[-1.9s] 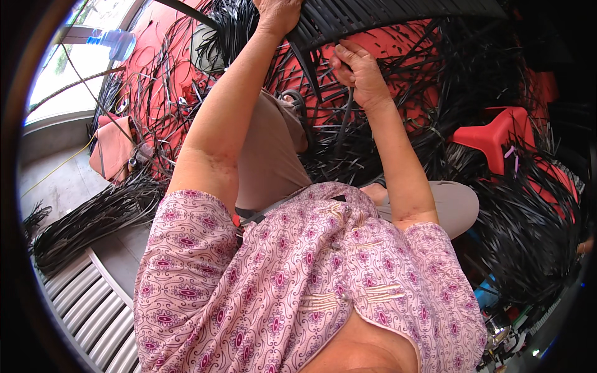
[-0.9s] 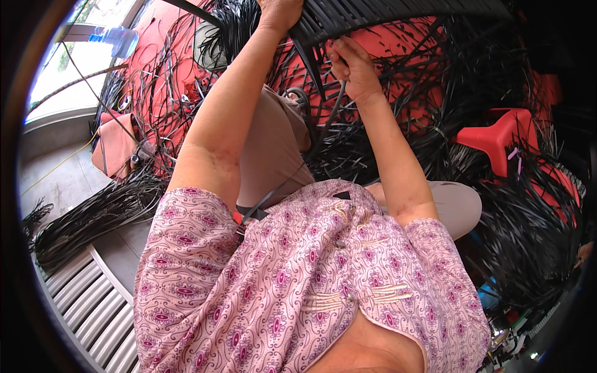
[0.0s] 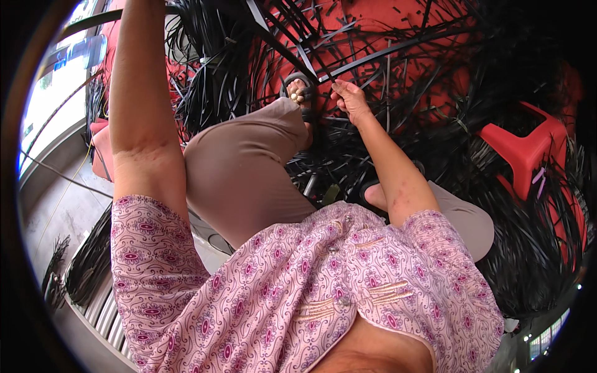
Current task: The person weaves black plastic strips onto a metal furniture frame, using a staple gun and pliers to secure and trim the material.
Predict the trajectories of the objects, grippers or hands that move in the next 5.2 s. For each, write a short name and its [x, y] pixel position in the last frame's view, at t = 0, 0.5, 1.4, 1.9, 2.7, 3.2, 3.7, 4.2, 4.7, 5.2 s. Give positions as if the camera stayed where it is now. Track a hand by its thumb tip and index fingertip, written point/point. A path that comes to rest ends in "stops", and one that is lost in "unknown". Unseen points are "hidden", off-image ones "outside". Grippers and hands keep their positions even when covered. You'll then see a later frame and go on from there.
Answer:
black metal furniture frame: [345, 33] [315, 26] [387, 24] [477, 66] [442, 124] [368, 155] [352, 169] [362, 169] [364, 165] [362, 170]
black plastic strip: hidden hidden [456, 165] hidden hidden hidden [475, 254] [473, 250] [473, 247] [477, 238]
right hand: [333, 83]/[333, 83] [323, 63]/[325, 70] [465, 104]/[461, 112] [577, 128]/[571, 134] [428, 209]/[439, 199] [446, 228]/[458, 222] [464, 228]/[465, 208] [476, 224]/[479, 212] [477, 228]/[480, 214] [488, 224]/[483, 205]

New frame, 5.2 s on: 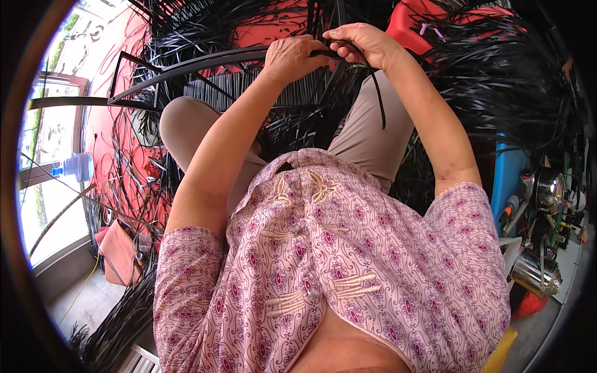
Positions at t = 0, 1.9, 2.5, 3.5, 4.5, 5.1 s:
black plastic strip: [362, 56] [360, 64] [329, 50] [323, 53] [311, 60] [315, 61]
left hand: [332, 63]/[325, 49] [334, 57]/[331, 51] [325, 49]/[317, 52] [324, 41]/[318, 46] [312, 70]/[309, 63] [314, 66]/[308, 73]

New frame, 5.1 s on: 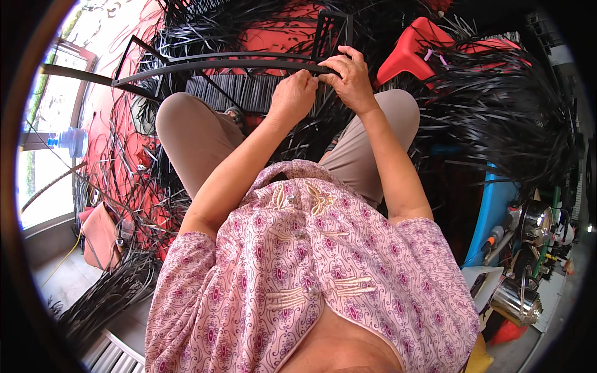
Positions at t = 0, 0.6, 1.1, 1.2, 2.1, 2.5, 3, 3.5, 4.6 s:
black metal furniture frame: [243, 75] [255, 79] [258, 73] [258, 72] [240, 73] [238, 77] [235, 74] [233, 71] [237, 75]
black plastic strip: [317, 75] [320, 64] [318, 62] [318, 62] [315, 76] [312, 76] [315, 71] [313, 67] [313, 73]
left hand: [316, 79]/[309, 85] [317, 58]/[314, 52] [319, 59]/[313, 57] [319, 60]/[312, 58] [314, 87]/[311, 90] [310, 68]/[311, 85] [315, 67]/[311, 65] [318, 64]/[310, 68] [312, 75]/[311, 87]
right hand: [320, 77]/[323, 64] [315, 77]/[324, 66] [317, 72]/[327, 60] [318, 75]/[324, 61] [319, 79]/[320, 68] [308, 83]/[319, 70] stops

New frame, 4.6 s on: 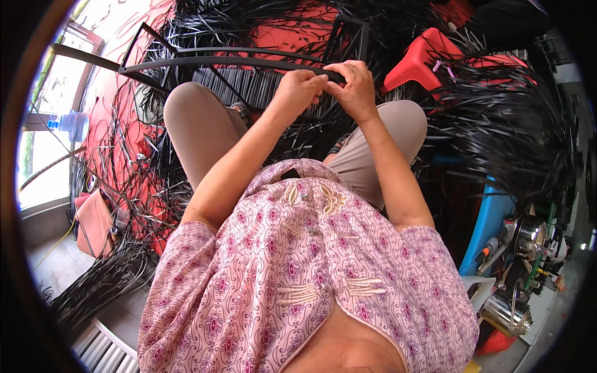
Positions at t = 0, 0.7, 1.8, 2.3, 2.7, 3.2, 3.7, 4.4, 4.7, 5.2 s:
black metal furniture frame: [250, 71] [257, 63] [281, 34] [277, 33] [272, 40] [262, 33] [257, 32] stops
black plastic strip: [326, 76] [332, 68] [324, 15] [333, 7] [339, 10] [342, 9] [340, 12] stops
gray and red staple gun: [493, 243] [493, 243] [507, 228] [525, 226] [527, 138] [360, 44] [345, 38] stops
left hand: [326, 78]/[323, 90] [325, 73]/[318, 69] [326, 26]/[320, 27] [336, 19]/[328, 17] [338, 16]/[331, 15] [342, 13]/[334, 10] stops
right hand: [323, 84]/[329, 70] [321, 78]/[331, 68] [491, 233]/[501, 240] [504, 235]/[520, 240] [496, 158]/[517, 150] [375, 88]/[378, 52] [362, 82]/[362, 46] stops

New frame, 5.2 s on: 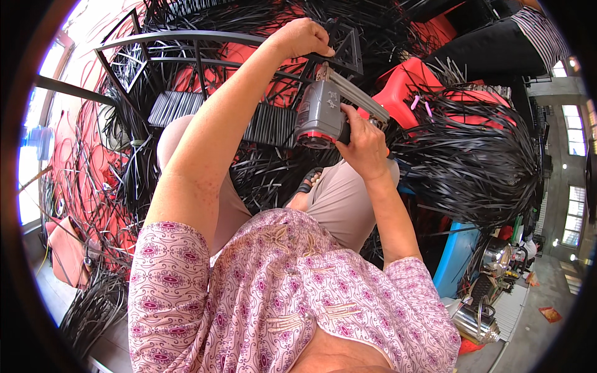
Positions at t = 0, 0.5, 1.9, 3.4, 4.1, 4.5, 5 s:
black metal furniture frame: [227, 77] [227, 78] [252, 80] [219, 87] stops
black plastic strip: [325, 55] [324, 55] hidden [292, 91] hidden hidden hidden
gray and red staple gun: [329, 107] [328, 108] [415, 151] [456, 274] stops
pink-handled cutting pliers: [422, 103] [422, 103] [422, 103] [418, 103] [457, 131] [411, 157] [379, 161]
left hand: [331, 54]/[318, 50] [331, 54]/[321, 50] [312, 51]/[298, 50] [304, 103]/[303, 98] [366, 147]/[396, 134] unknown
right hand: [339, 137]/[344, 105] [337, 139]/[345, 105] [406, 180]/[438, 159] [410, 100]/[412, 102] [466, 147]/[459, 149] [428, 184]/[416, 169] [403, 186]/[385, 170]

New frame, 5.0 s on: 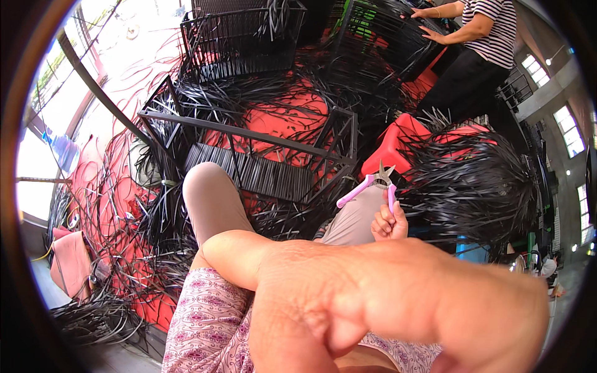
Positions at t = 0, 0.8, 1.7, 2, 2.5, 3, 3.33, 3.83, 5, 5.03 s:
black plastic strip: hidden hidden hidden hidden hidden hidden hidden [326, 152] [328, 140] [329, 139]
pink-handled cutting pliers: [378, 185] [362, 168] [362, 184] [363, 182] [359, 187] [357, 191] [401, 168] [383, 169] [347, 159] [349, 156]
left hand: outside [341, 180]/[344, 163] [340, 199]/[335, 170] [336, 195]/[332, 167] [326, 190]/[321, 168] [321, 185]/[320, 173] [330, 187]/[326, 175] [316, 165]/[310, 151] [334, 145]/[327, 150] [333, 146]/[327, 150]
right hand: [399, 202]/[384, 193] [375, 200]/[355, 175] [387, 207]/[335, 182] [387, 203]/[336, 181] [381, 204]/[332, 182] [367, 219]/[331, 186] [419, 187]/[391, 159] [375, 194]/[394, 160] [351, 174]/[359, 155] [351, 175]/[362, 152]

